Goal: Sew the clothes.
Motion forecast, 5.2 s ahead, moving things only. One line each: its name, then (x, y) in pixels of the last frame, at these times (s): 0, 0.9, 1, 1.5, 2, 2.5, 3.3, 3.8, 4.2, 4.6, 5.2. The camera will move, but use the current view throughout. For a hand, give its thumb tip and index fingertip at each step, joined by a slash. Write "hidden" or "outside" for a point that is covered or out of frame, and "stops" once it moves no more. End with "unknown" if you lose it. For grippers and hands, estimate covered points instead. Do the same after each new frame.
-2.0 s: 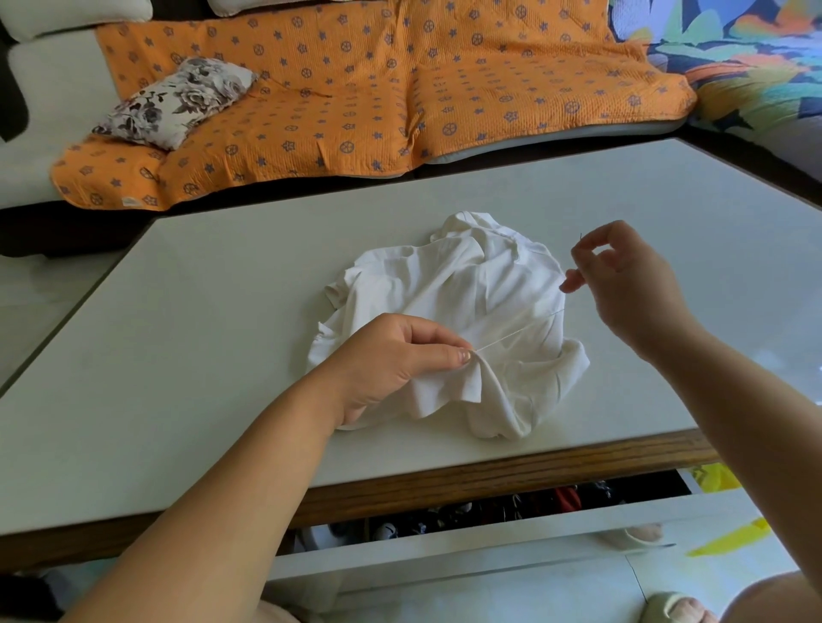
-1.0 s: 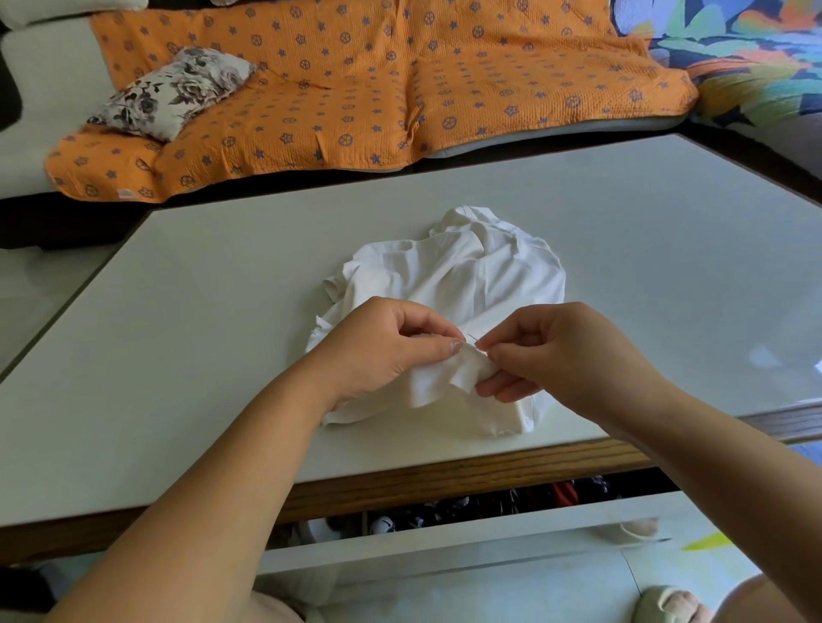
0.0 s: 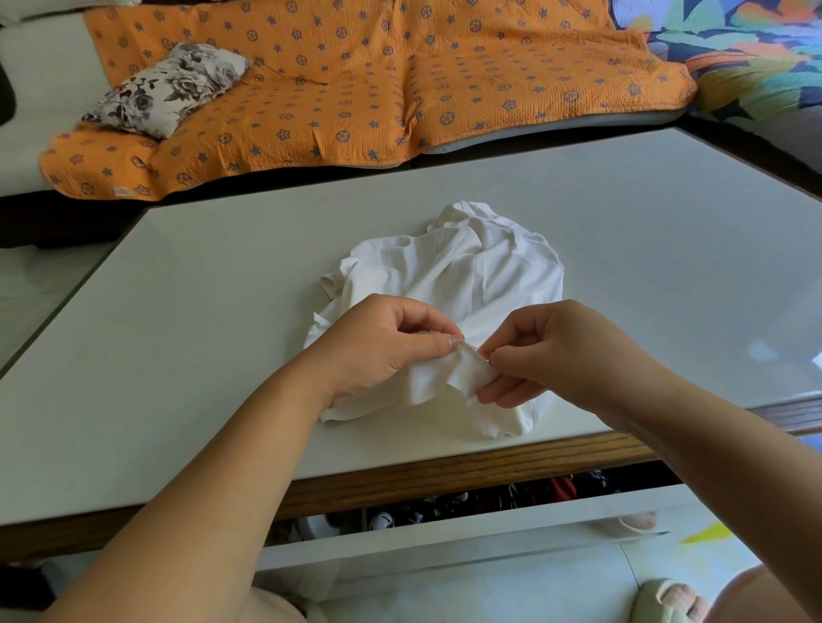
white garment: (446, 306) (446, 306) (445, 306) (445, 303) (447, 304) (447, 308) (450, 312) (449, 313) (445, 300) (439, 292) (441, 290)
sewing needle with white thread: (471, 348) (469, 342) (470, 340) (460, 338) (468, 339) (556, 248) (600, 231) (579, 256) (466, 331) (468, 289) (475, 282)
left hand: (457, 343)/(464, 341) (458, 346)/(463, 337) (461, 348)/(466, 340) (462, 350)/(466, 342) (474, 349)/(475, 345) (476, 347)/(481, 345) (455, 361)/(463, 357) (455, 362)/(461, 355) (463, 333)/(468, 326) (441, 328)/(446, 317) (441, 313)/(441, 305)
right hand: (499, 361)/(485, 368) (486, 354)/(476, 357) (483, 350)/(475, 354) (479, 344)/(467, 344) (474, 339)/(471, 346) (538, 260)/(531, 266) (608, 244)/(595, 246) (576, 268)/(569, 274) (469, 335)/(468, 347) (467, 304)/(467, 314) (470, 303)/(470, 309)

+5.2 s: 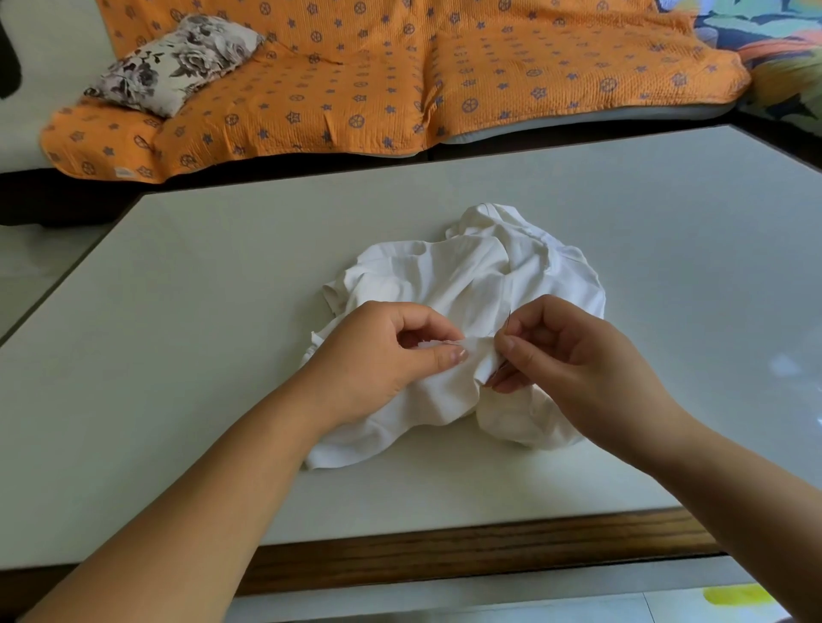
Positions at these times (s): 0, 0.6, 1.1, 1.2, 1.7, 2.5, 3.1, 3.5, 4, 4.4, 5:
white garment: (465, 324) (465, 327) (468, 328) (468, 328) (469, 329) (467, 330) (467, 330) (467, 332) (470, 336) stops
sewing needle with white thread: (509, 317) (514, 322) (516, 335) (531, 319) (503, 363) (500, 359) (502, 346) (497, 348) (581, 256) (628, 238) (641, 243)
left hand: (464, 352)/(464, 343) (462, 347)/(461, 354) (477, 344)/(483, 344) (475, 345)/(484, 345) (476, 344)/(483, 347) (478, 345)/(484, 351) (496, 357)/(508, 349) (495, 367)/(514, 367) (496, 371)/(513, 369) (489, 379)/(506, 380) (486, 387)/(502, 391)
right hand: (501, 343)/(501, 351) (508, 346)/(509, 352) (525, 338)/(527, 348) (539, 328)/(540, 336) (526, 384)/(492, 378) (523, 378)/(490, 372) (510, 357)/(509, 367) (503, 349)/(495, 361) (590, 254)/(583, 267) (632, 237)/(621, 243) (654, 243)/(639, 248)

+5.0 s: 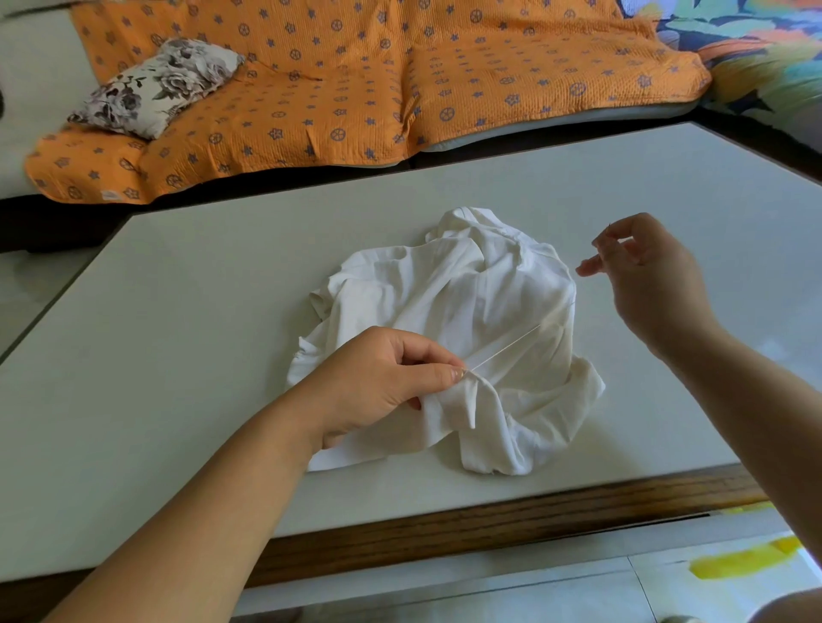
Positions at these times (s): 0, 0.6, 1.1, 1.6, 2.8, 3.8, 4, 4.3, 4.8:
sewing needle with white thread: (600, 236) (605, 230) (627, 228) (630, 223) (470, 378) (478, 358) (467, 381) (475, 367) (506, 341)
left hand: (461, 375)/(475, 378) (457, 403)/(471, 399) (463, 422)/(473, 416) (480, 434)/(479, 432) (459, 394)/(472, 392) (457, 396)/(472, 395) stops
right hand: (610, 236)/(599, 241) (600, 247)/(594, 240) (629, 238)/(619, 233) (637, 236)/(627, 231) (477, 383)/(472, 383) (486, 360)/(470, 365) (476, 377)/(464, 390) (477, 382)/(478, 402) (513, 344)/(505, 361)

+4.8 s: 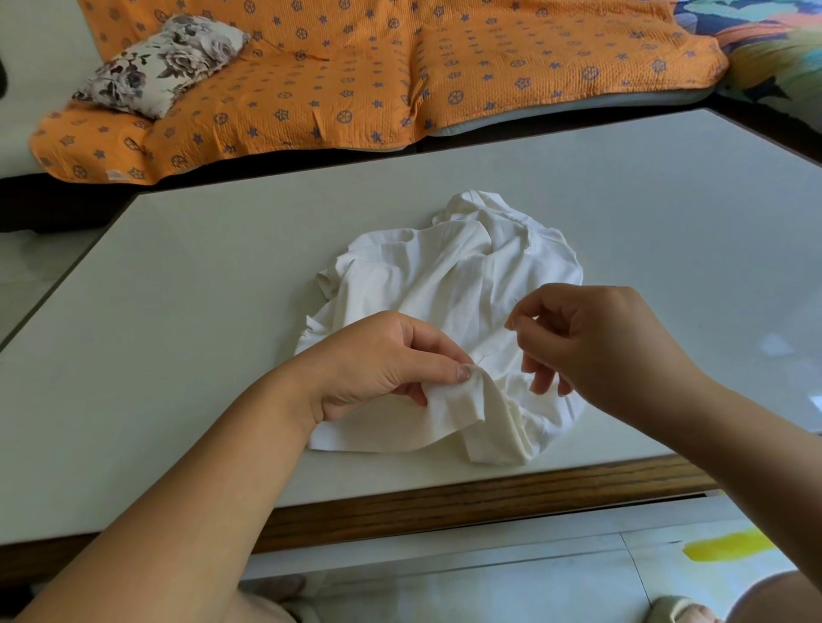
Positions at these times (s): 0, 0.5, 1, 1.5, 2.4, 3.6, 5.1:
sewing needle with white thread: (514, 320) (482, 346) (488, 354) (526, 280) (613, 217) (480, 361) (465, 371)
left hand: (468, 376)/(482, 375) (467, 374)/(477, 372) (470, 371)/(478, 369) (472, 375)/(479, 370) (453, 394)/(459, 390) (455, 373)/(465, 368) (460, 373)/(466, 371)
right hand: (520, 323)/(512, 339) (481, 359)/(473, 367) (493, 358)/(499, 379) (535, 279)/(523, 294) (616, 223)/(605, 228) (487, 362)/(474, 365) (473, 371)/(466, 380)

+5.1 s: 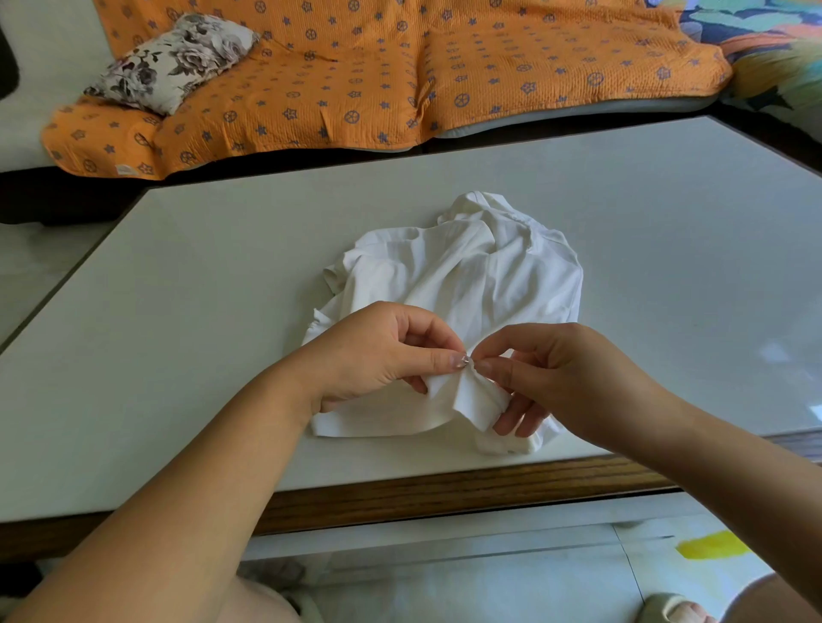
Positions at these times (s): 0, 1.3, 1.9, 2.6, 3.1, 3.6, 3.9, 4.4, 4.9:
sewing needle with white thread: (467, 361) (476, 326) (534, 249) (588, 238) (533, 288) (495, 328) (513, 326) (509, 332) (480, 365)
left hand: (463, 363)/(468, 361) (480, 359)/(482, 358) (482, 360)/(484, 359) (465, 376)/(467, 375) (473, 353)/(474, 351) (463, 356)/(464, 351) (458, 347)/(462, 343) (469, 354)/(475, 351) (464, 355)/(470, 357)
right hand: (475, 362)/(469, 369) (482, 343)/(477, 349) (539, 252)/(537, 258) (604, 239)/(591, 244) (535, 296)/(530, 307) (494, 347)/(501, 353) (516, 346)/(521, 352) (509, 340)/(516, 348) (495, 373)/(478, 381)

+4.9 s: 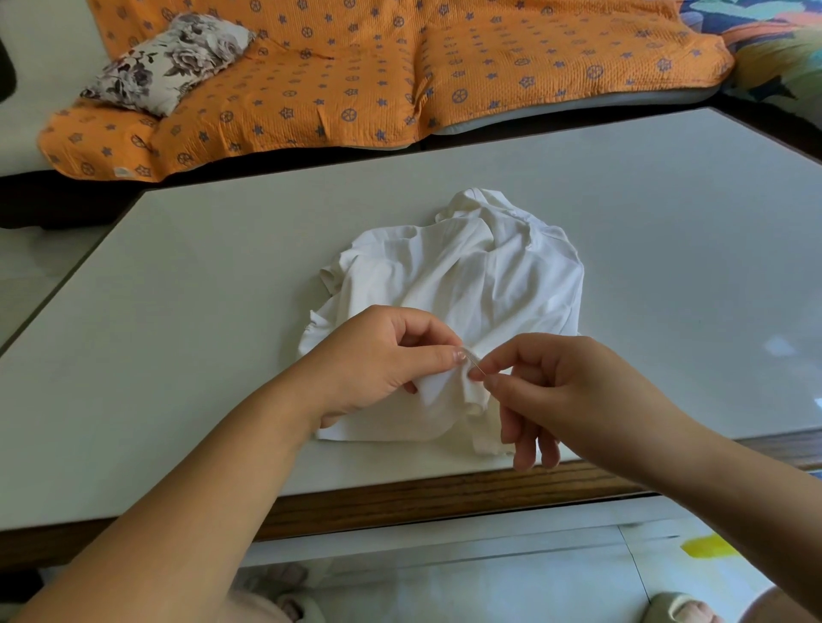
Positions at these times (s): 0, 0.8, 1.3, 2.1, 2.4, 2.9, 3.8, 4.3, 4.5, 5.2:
sewing needle with white thread: (478, 367) (478, 362) (479, 349) (522, 278) (553, 254) (607, 215) (486, 335) (475, 368) stops
left hand: (462, 356)/(468, 359) (473, 358)/(470, 368) (478, 350)/(489, 349) (480, 362)/(492, 360) (473, 363)/(485, 358) (467, 371)/(482, 364) (462, 366)/(473, 364) (454, 362)/(462, 362) stops
right hand: (493, 376)/(476, 384) (491, 371)/(484, 380) (483, 354)/(492, 366) (525, 273)/(508, 292) (552, 254)/(552, 256) (611, 225)/(604, 225) (496, 347)/(485, 352) (494, 372)/(476, 377) (493, 374)/(475, 379) (495, 378)/(480, 383)

